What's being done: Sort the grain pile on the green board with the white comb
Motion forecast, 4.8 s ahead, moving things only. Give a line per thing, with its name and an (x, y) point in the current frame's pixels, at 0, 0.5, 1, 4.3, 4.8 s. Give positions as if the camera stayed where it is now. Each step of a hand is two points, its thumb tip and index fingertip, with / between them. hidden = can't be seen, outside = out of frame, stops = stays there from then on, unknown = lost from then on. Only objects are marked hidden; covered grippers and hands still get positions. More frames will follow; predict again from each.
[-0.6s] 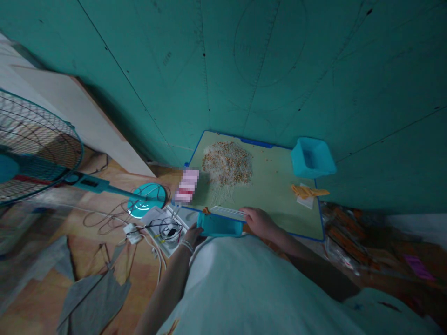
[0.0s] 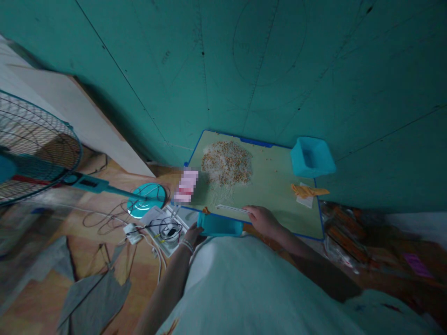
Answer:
white slotted comb: (233, 209) (231, 214) (228, 213) (234, 198) (229, 199)
right hand: (250, 214)/(241, 210) (248, 216)/(239, 214) (244, 219)/(237, 215) (247, 201)/(242, 197) (242, 203)/(237, 199)

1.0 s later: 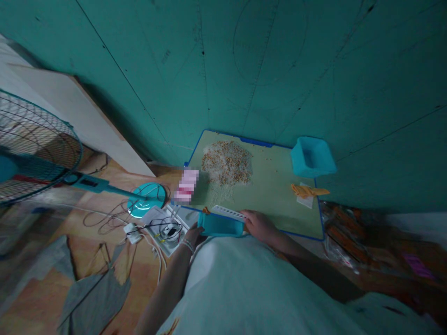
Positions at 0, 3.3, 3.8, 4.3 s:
white slotted comb: (228, 213) (234, 197) (229, 199) (223, 209)
right hand: (244, 219)/(237, 215) (247, 201)/(243, 197) (242, 202)/(237, 199) (239, 211)/(232, 209)

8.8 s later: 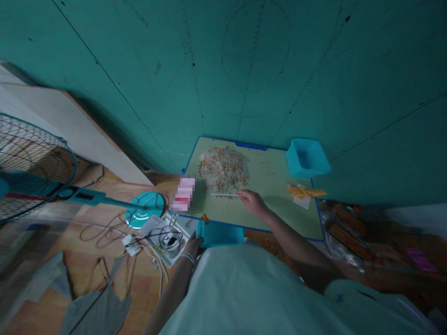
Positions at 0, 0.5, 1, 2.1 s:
white slotted comb: (227, 195) (224, 197) (228, 200) (239, 202)
right hand: (240, 196)/(233, 195) (238, 199)/(231, 197) (241, 202)/(235, 200) (252, 207)/(247, 204)

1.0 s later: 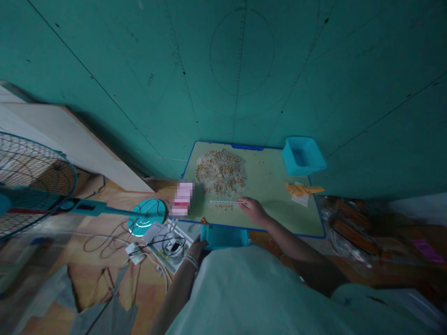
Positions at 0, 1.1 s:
white slotted comb: (226, 203) (238, 204)
right hand: (239, 204)/(233, 202) (251, 208)/(245, 205)

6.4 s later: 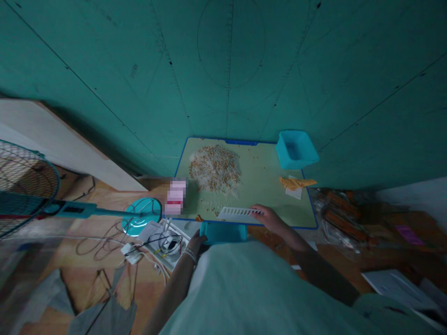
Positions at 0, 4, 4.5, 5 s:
white slotted comb: (240, 215) (221, 210) stops
left hand: (208, 237)/(207, 228) (200, 239)/(197, 229) (200, 237)/(198, 229) unknown
right hand: (252, 214)/(247, 213) (231, 208)/(228, 204) stops

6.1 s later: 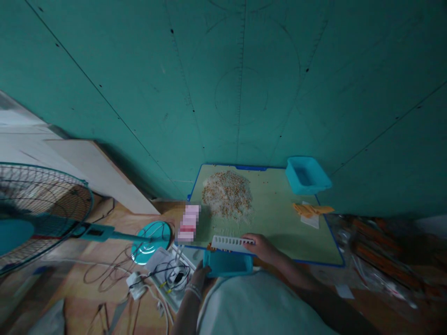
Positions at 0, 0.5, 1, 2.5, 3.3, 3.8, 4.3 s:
white slotted comb: (233, 244) (232, 251) (233, 250) (247, 224) (243, 215) (238, 222) (236, 231)
right hand: (243, 245)/(238, 242) (242, 252)/(236, 250) (244, 252)/(238, 251) (253, 226)/(253, 224) (251, 217)/(248, 216) (247, 225)/(243, 222) (245, 233)/(242, 230)

